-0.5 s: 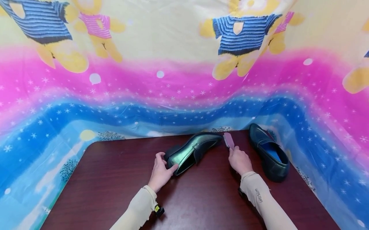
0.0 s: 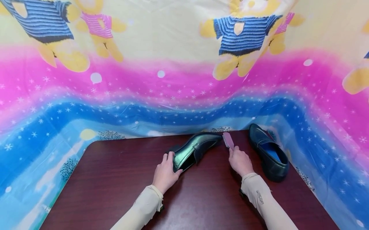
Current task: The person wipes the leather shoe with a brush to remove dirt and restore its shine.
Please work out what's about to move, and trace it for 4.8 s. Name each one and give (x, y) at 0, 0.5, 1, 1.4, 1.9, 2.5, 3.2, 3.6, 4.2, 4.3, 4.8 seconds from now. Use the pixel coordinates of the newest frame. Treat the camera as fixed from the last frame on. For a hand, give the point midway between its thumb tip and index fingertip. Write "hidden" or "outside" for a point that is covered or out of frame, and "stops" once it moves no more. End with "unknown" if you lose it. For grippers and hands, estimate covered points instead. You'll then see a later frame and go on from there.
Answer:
dark leather loafer: (193, 151) (193, 151) (193, 151) (194, 151) (193, 151) (193, 151) (193, 150) (193, 148) (199, 143) (203, 141) (224, 140)
pink shoe brush: (229, 144) (230, 144) (227, 154) (223, 168) (218, 185) (218, 188) (214, 186) stops
left hand: (180, 163) (180, 161) (179, 161) (179, 160) (179, 161) (180, 161) (180, 161) (179, 159) (189, 155) (196, 157) (222, 164)
right hand: (234, 152) (236, 153) (236, 164) (232, 174) (227, 187) (230, 188) (203, 163) (201, 157) (206, 143) (210, 142) (231, 136)

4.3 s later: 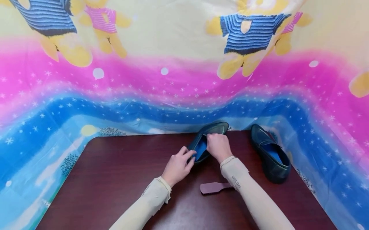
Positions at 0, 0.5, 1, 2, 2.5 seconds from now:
dark leather loafer: (205, 141) (226, 140) (238, 141) (246, 149) (246, 150)
left hand: (197, 157) (224, 164) (245, 166) (259, 171) (262, 171)
right hand: (212, 142) (233, 136) (246, 135) (248, 142) (248, 144)

